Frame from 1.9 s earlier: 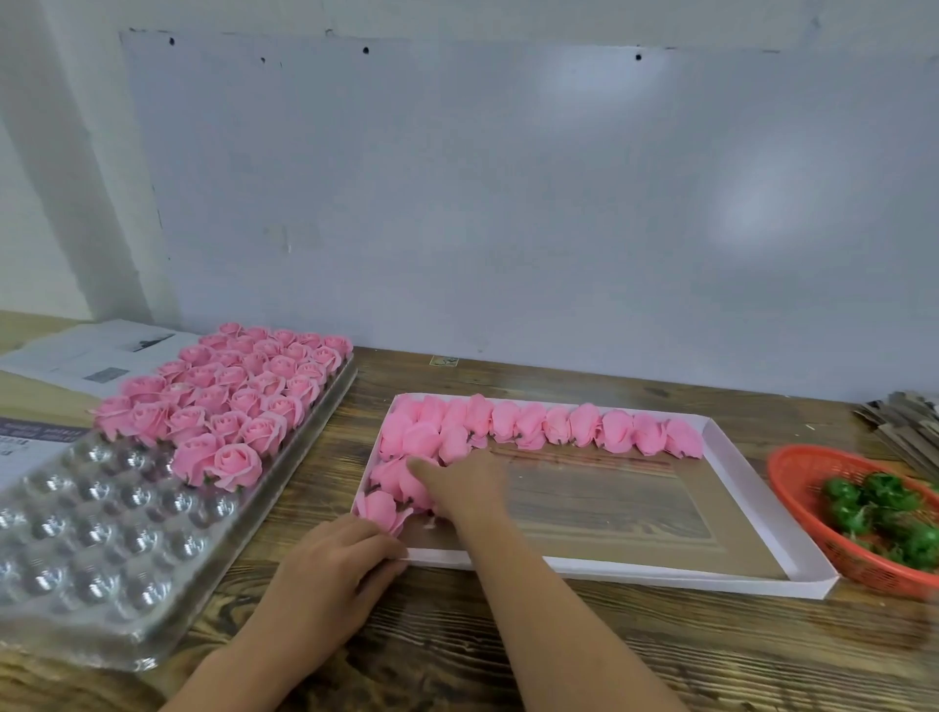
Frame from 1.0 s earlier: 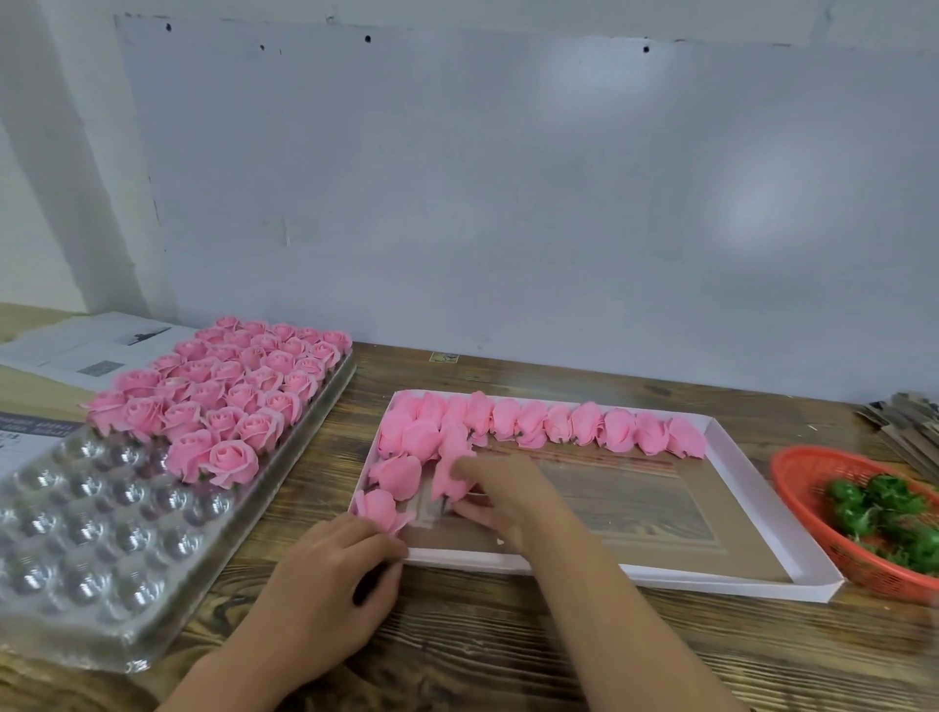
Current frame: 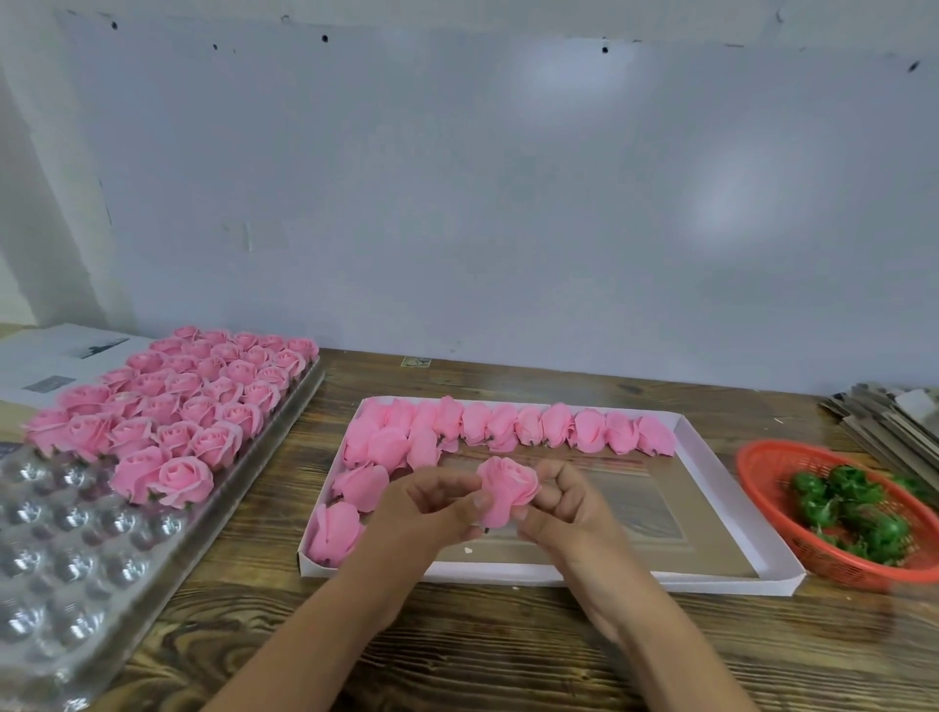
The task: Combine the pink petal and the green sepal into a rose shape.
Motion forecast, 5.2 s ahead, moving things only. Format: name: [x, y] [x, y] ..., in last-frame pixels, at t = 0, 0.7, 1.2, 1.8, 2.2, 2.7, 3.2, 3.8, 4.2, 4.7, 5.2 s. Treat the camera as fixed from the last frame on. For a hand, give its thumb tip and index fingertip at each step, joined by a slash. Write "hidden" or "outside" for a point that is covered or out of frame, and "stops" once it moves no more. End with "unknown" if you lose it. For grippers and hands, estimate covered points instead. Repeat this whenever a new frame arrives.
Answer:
pink foam rose: [505, 489] [490, 477] [497, 482] [465, 509] [453, 503] [445, 515] [444, 506] [441, 510] [443, 504] [480, 515] [485, 511]
left hand: [493, 497]/[494, 486] [485, 490]/[485, 486] [491, 503]/[478, 472] [529, 541]/[523, 483] [516, 512]/[508, 469] [517, 507]/[521, 519] [515, 517]/[500, 531] [512, 504]/[493, 515] [503, 489]/[487, 496] [511, 535]/[501, 500] [500, 520]/[503, 484]
right hand: [505, 510]/[516, 483] [495, 495]/[489, 464] [498, 496]/[489, 463] [464, 550]/[449, 506] [461, 552]/[447, 509] [464, 559]/[429, 527] [461, 547]/[424, 535] [468, 512]/[432, 537] [456, 515]/[438, 510] [499, 485]/[489, 518] [495, 513]/[484, 490]

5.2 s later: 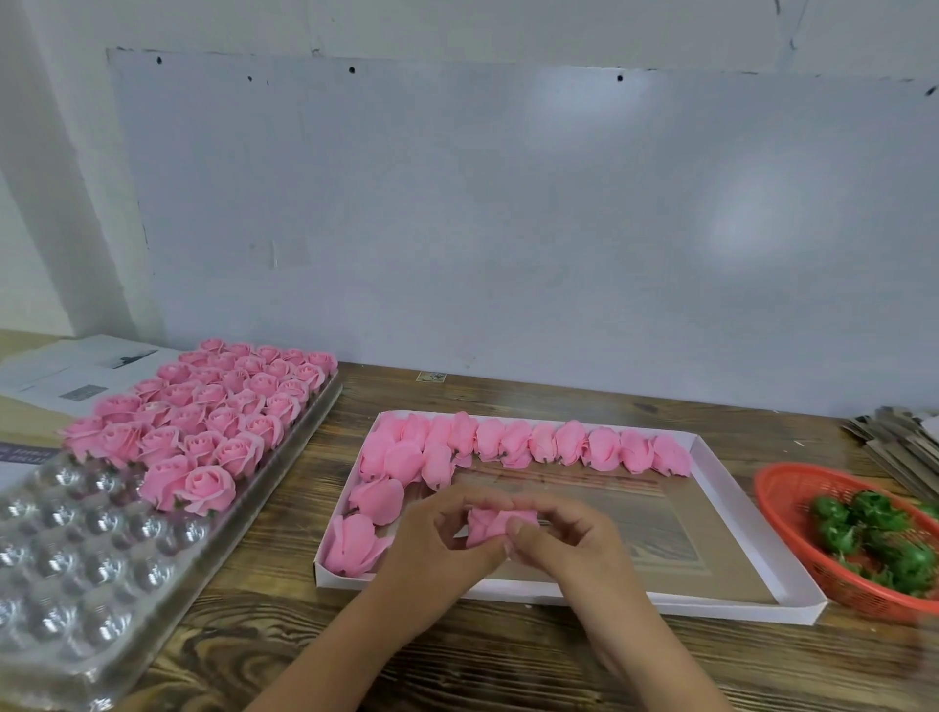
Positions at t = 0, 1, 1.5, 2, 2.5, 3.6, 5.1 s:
right hand: [508, 529]/[498, 506] [510, 520]/[500, 496] [517, 521]/[501, 510] [516, 520]/[510, 506] [822, 483]/[806, 469] [830, 491]/[837, 517] [884, 483]/[861, 478]

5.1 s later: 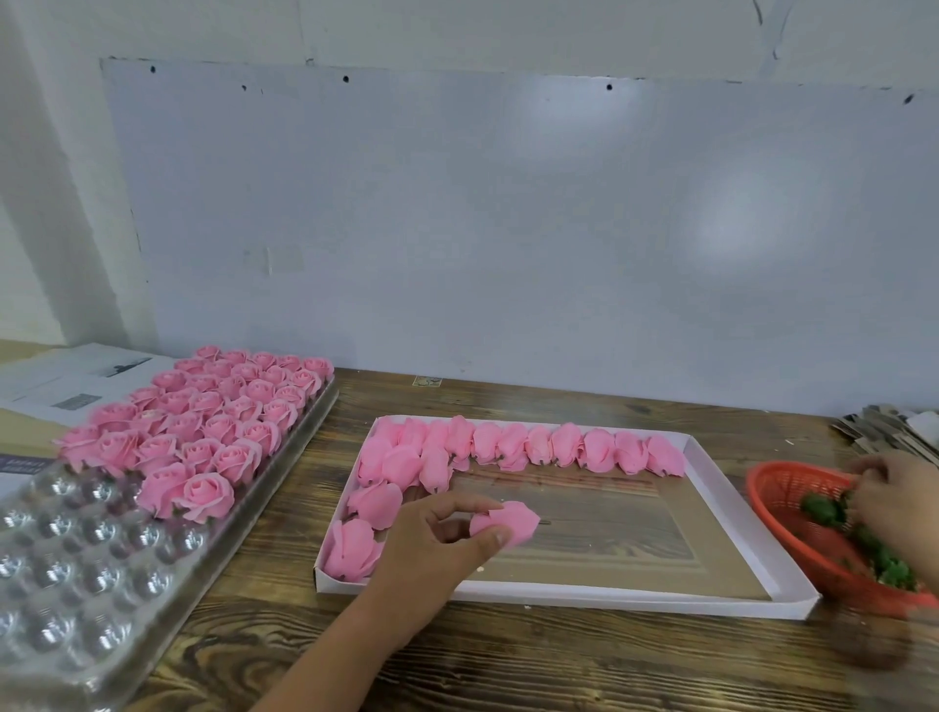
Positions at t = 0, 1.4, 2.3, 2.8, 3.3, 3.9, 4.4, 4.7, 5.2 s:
pink foam rose: [508, 523] [500, 514] [500, 516] [495, 513] [493, 512] [495, 514] [496, 519] [492, 521] [490, 529]
green plastic sepal: hidden [546, 514] [536, 520] [530, 507] [525, 511] [526, 507] [526, 509] [521, 519] [520, 533]
right hand: [871, 480]/[849, 475] [519, 525]/[505, 499] [526, 532]/[509, 489] [529, 531]/[523, 494] [528, 528]/[518, 495] [525, 528]/[513, 496] [524, 534]/[512, 500] [520, 542]/[511, 503] [513, 551]/[503, 503]

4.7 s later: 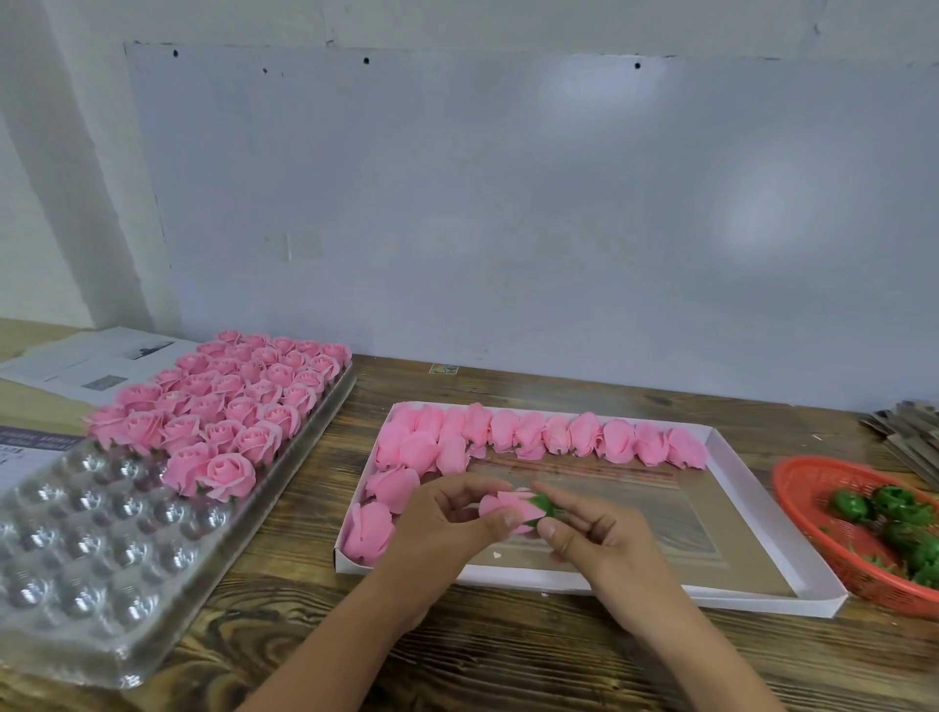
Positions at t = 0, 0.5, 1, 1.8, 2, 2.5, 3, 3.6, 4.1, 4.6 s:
pink foam rose: [511, 508] [508, 516] [508, 517] [513, 508] [514, 507] [517, 504] [528, 511] [519, 530] [519, 539] [513, 529]
green plastic sepal: [540, 506] [539, 520] [539, 523] [541, 522] [538, 534] [534, 535] hidden hidden hidden hidden
left hand: [524, 509]/[520, 482] [531, 522]/[516, 473] [530, 522]/[513, 467] [520, 529]/[521, 469] [521, 538]/[513, 453] [537, 541]/[502, 439] [537, 536]/[524, 454] [559, 551]/[558, 514] [541, 532]/[553, 505] [548, 539]/[543, 476]
right hand: [538, 529]/[530, 490] [531, 538]/[523, 490] [532, 542]/[521, 495] [526, 543]/[526, 496] [520, 545]/[513, 504] [515, 550]/[515, 504] [516, 549]/[498, 517] [512, 555]/[494, 533] [511, 556]/[494, 540] [506, 565]/[498, 518]

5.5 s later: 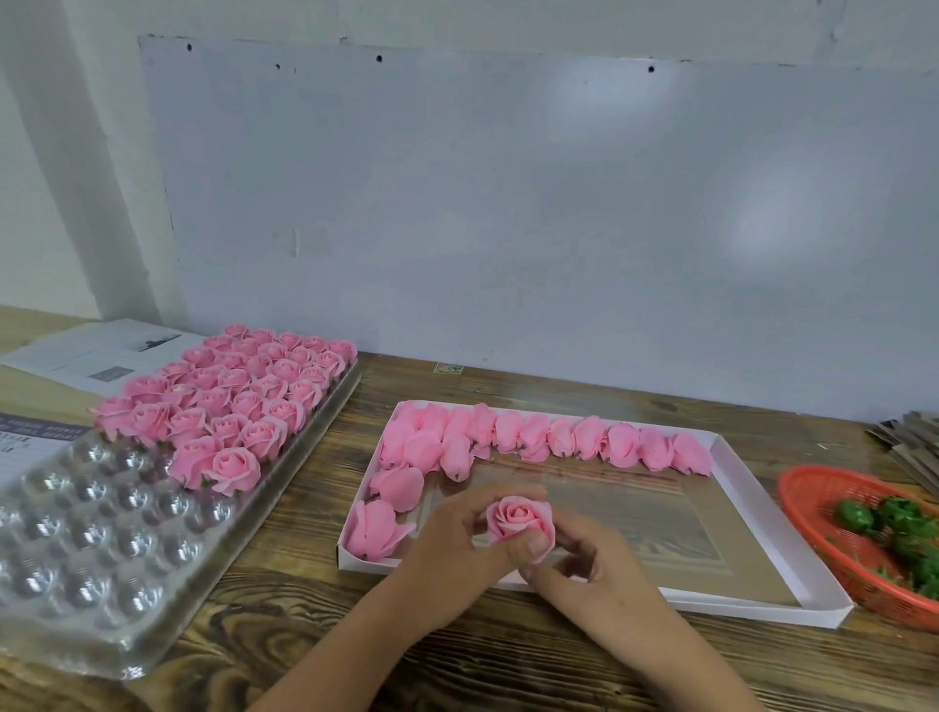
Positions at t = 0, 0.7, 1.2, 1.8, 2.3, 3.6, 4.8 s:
pink foam rose: [521, 523] [525, 530] [505, 540] [493, 538] [514, 526] [511, 533] [526, 519]
left hand: [552, 531]/[554, 489] [563, 559]/[560, 502] [552, 538]/[560, 521] [545, 522]/[556, 521] [561, 563]/[550, 483] [555, 543]/[557, 494] [563, 565]/[547, 475]
right hand: [513, 557]/[496, 515] [516, 562]/[503, 517] [490, 583]/[497, 535] [496, 581]/[497, 553] [515, 562]/[496, 527] [508, 567]/[493, 533] [509, 559]/[505, 506]

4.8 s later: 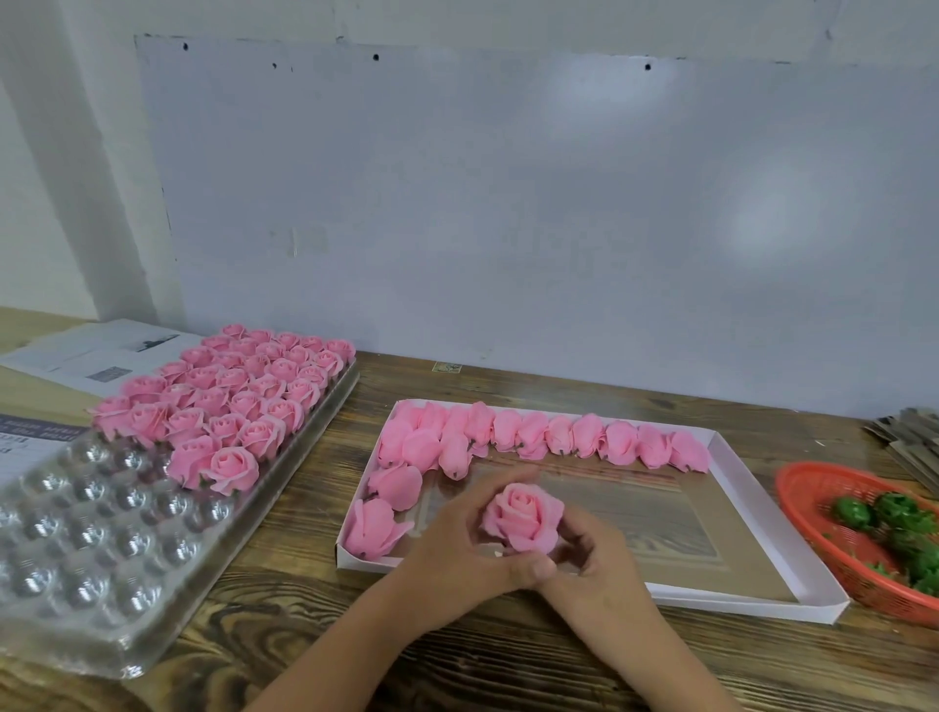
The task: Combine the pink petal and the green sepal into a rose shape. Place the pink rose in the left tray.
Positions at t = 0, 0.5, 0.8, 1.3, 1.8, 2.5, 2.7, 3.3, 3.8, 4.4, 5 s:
pink foam rose: [524, 517] [524, 498] [525, 492] [509, 486] [265, 413] [147, 445] [148, 448] stops
left hand: [560, 561]/[544, 472] [536, 528]/[520, 455] [539, 526]/[514, 447] [518, 519]/[503, 450] [293, 442]/[273, 374] [170, 472]/[160, 421] [170, 476]/[156, 428] [160, 477]/[159, 417] [143, 487]/[164, 436] [156, 482]/[165, 423] [144, 492]/[159, 434]
right hand: [507, 556]/[503, 503] [507, 537]/[523, 511] [516, 528]/[520, 510] [533, 540]/[525, 494] [548, 535]/[538, 492] [549, 531]/[537, 491] [547, 533]/[536, 491] [548, 534]/[537, 492] [548, 532]/[537, 490] [546, 535]/[533, 506] [545, 533]/[532, 498]

